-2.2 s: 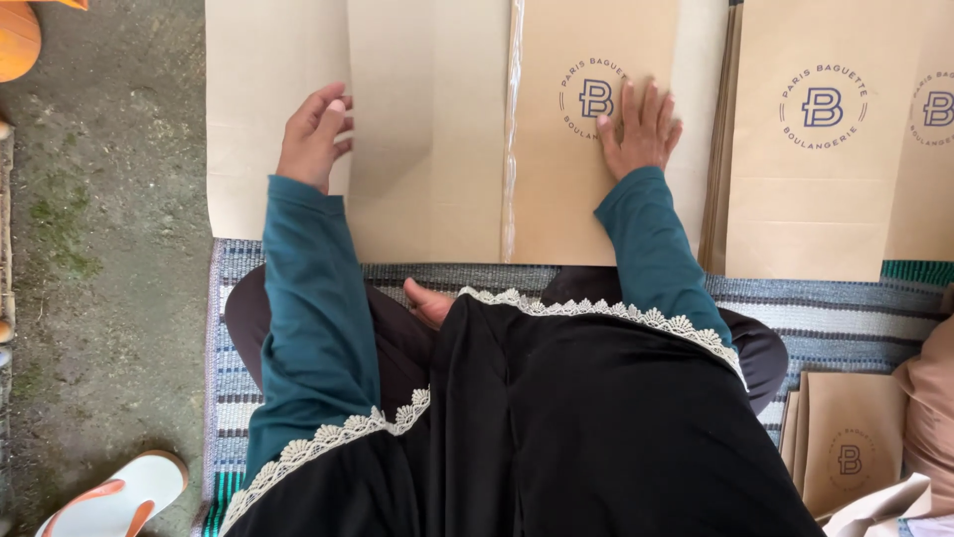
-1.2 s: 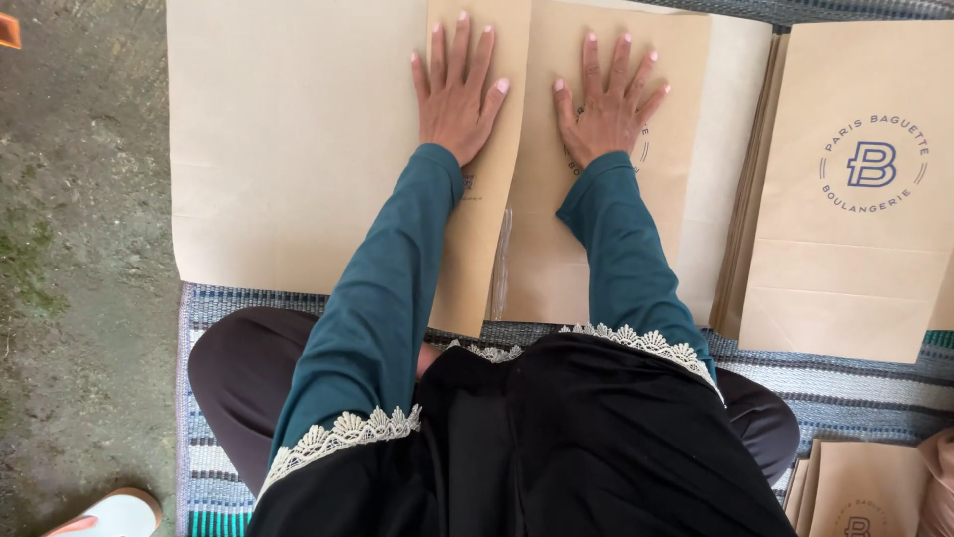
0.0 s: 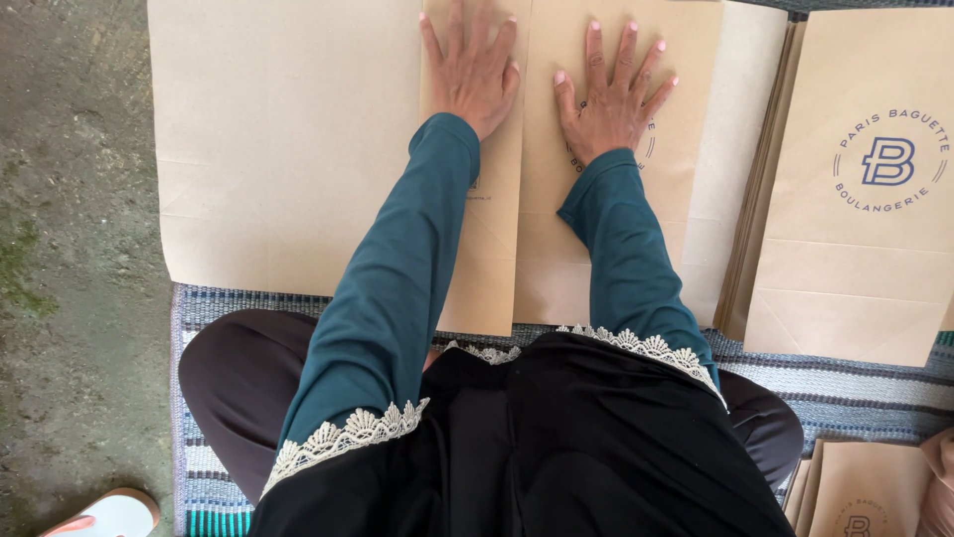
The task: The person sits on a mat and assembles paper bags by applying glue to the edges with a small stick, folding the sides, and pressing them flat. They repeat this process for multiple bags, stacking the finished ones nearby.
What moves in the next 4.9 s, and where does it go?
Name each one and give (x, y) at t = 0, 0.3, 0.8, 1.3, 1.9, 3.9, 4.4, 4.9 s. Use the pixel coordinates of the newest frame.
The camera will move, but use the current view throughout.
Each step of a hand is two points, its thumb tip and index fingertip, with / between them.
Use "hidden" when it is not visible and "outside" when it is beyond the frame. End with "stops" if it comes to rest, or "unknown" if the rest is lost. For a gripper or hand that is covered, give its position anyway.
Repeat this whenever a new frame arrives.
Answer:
brown Paris Baguette paper bag: (560, 161) (559, 161) (558, 163) (557, 166) (559, 164) (558, 180) (557, 186) (559, 189)
left hand: (511, 62)/(509, 23) (517, 57)/(525, 3) stops
right hand: (559, 75)/(597, 25) (557, 77)/(597, 27) (558, 76)/(599, 25) (558, 75)/(598, 27) (558, 76)/(599, 27) (486, 208)/(511, 133) (490, 225)/(515, 137) (489, 228)/(517, 135)

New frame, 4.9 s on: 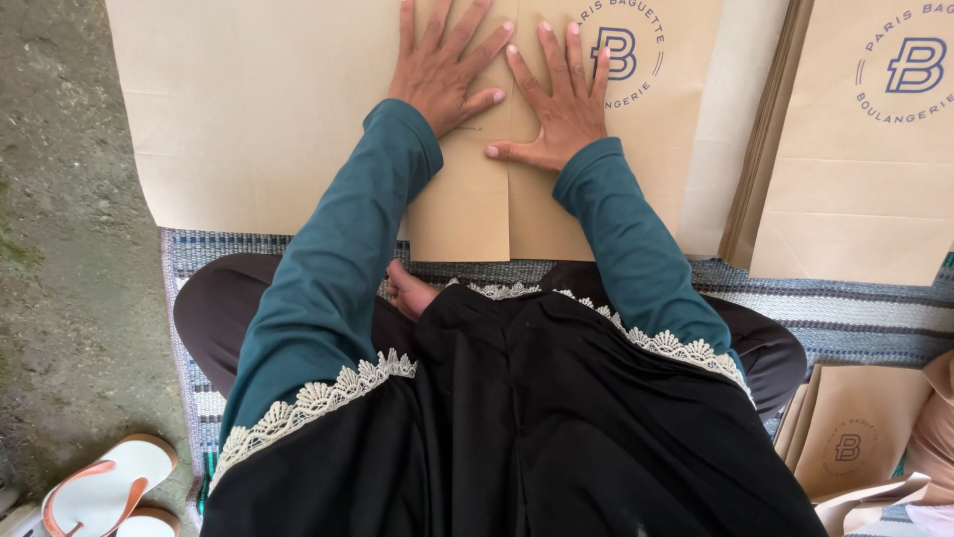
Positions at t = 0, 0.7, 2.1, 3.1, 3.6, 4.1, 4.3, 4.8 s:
brown Paris Baguette paper bag: (558, 110) (547, 127) (544, 164) (545, 166) (545, 167) (550, 152) (552, 135) (550, 105)
left hand: (504, 96)/(511, 28) (498, 138)/(500, 75) (490, 233)/(497, 150) (494, 229)/(498, 148) (495, 227)/(499, 148) (490, 194)/(510, 150) (499, 170)/(513, 123) (517, 58)/(517, 1)
right hand: (484, 157)/(510, 50) (487, 192)/(505, 107) (491, 257)/(498, 178) (493, 270)/(500, 183) (495, 256)/(501, 183) stops

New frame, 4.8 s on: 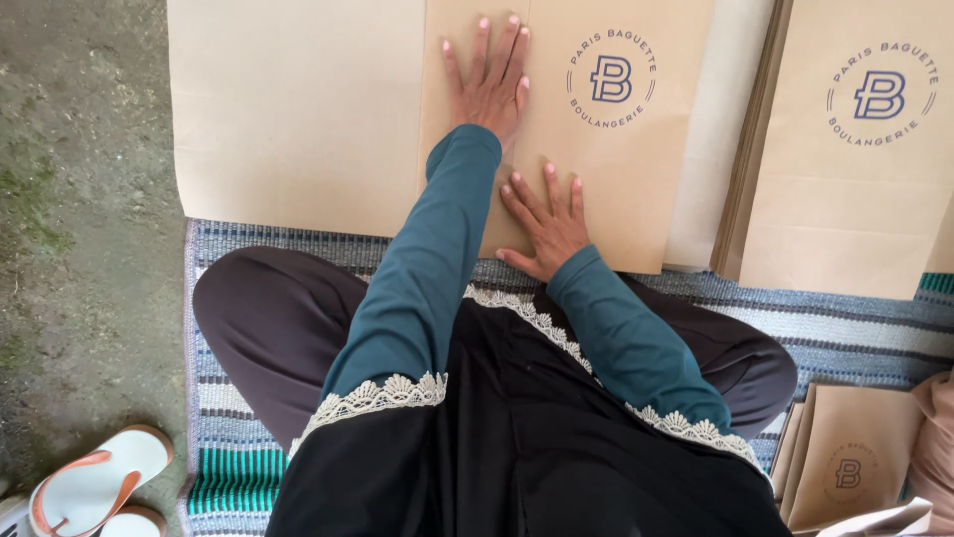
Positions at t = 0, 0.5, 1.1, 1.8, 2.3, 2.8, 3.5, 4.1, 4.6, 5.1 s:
brown Paris Baguette paper bag: (552, 119) (558, 95) (559, 95) (562, 95) (559, 99) (556, 99) (555, 109) (555, 113) (560, 89) (560, 108)
left hand: (522, 78)/(523, 29) (524, 0)/outside outside outside outside (515, 112)/(527, 70) (514, 152)/(524, 110) (513, 226)/(513, 181) stops
right hand: (495, 255)/(504, 188) (514, 205)/(514, 168) (519, 31)/outside (507, 68)/(527, 15) (501, 158)/(513, 110) (503, 160)/(515, 114) (501, 237)/(505, 199) (503, 167)/(509, 129) outside (506, 89)/(515, 39)

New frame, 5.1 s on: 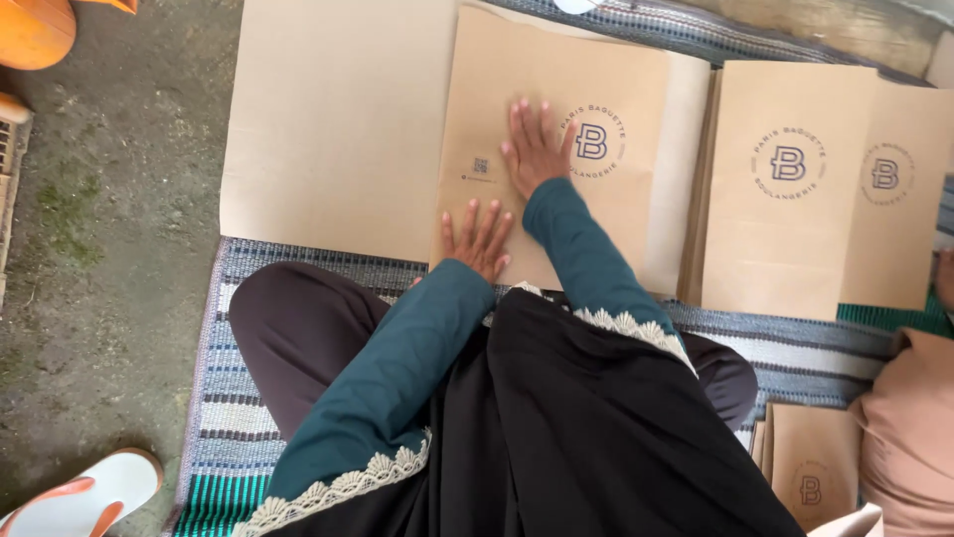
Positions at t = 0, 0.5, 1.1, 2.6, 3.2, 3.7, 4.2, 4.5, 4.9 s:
brown Paris Baguette paper bag: (549, 158) (548, 161) (549, 157) (528, 174) (531, 189) (539, 217) (530, 237) (530, 236) (523, 246)
left hand: (510, 253)/(511, 213) (512, 254)/(515, 216) (508, 256)/(512, 221) (405, 160)/(390, 163) (416, 191)/(419, 155) (463, 231)/(470, 198) (478, 238)/(448, 201) (476, 220)/(482, 191) (465, 192)/(456, 190)
right hand: (505, 141)/(513, 105) (541, 267)/(534, 251) (636, 202)/(652, 198) (619, 252)/(633, 248) (646, 252)/(668, 243) (517, 264)/(556, 190) (496, 252)/(511, 205) (501, 239)/(509, 211) (544, 254)/(563, 198)

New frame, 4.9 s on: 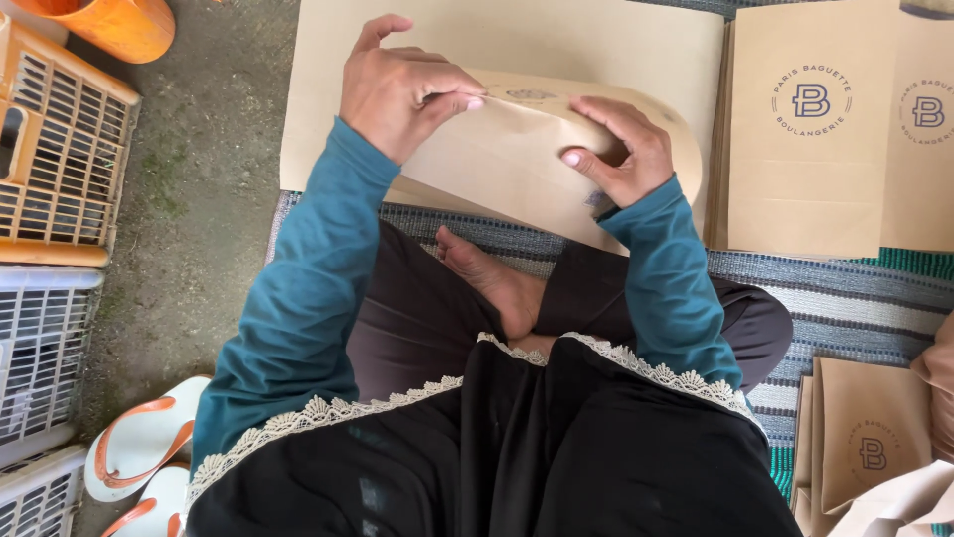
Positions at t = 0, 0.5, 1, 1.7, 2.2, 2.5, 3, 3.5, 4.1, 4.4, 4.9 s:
brown Paris Baguette paper bag: (540, 146) (547, 150) (549, 147) (535, 147) (541, 134) (574, 92) (566, 90) (570, 90) (589, 80) (551, 116) (549, 122)
left hand: (486, 93)/(479, 94) (526, 115)/(518, 125) (546, 113)/(543, 105) (560, 103)/(541, 108) (428, 33)/(431, 52) unknown
right hand: (559, 155)/(574, 103) (543, 137)/(550, 114) (589, 132)/(602, 125) (647, 128)/(659, 130) (684, 113)/(686, 104) (765, 50)/(755, 65) (658, 180)/(654, 190) (572, 123)/(569, 106) (635, 139)/(679, 118) (579, 196)/(605, 195) (570, 213)/(566, 217)

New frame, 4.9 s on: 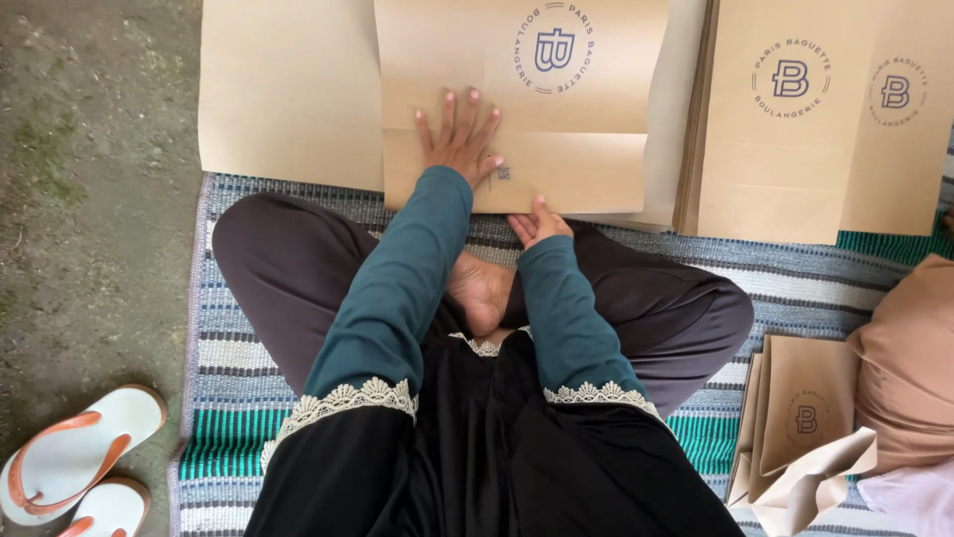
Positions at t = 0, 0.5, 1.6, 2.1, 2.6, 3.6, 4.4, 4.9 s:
brown Paris Baguette paper bag: (519, 92) (513, 97) (522, 82) (528, 87) (522, 93) (511, 87) (530, 89) (544, 83)
left hand: (503, 159)/(498, 110) (502, 160)/(496, 107) (513, 23)/outside (509, 13)/outside (491, 9)/outside outside outside outside
right hand: (540, 195)/(535, 197) (640, 211)/(642, 209) (500, 146)/(504, 109) (516, 35)/(520, 1) (541, 5)/outside outside outside outside

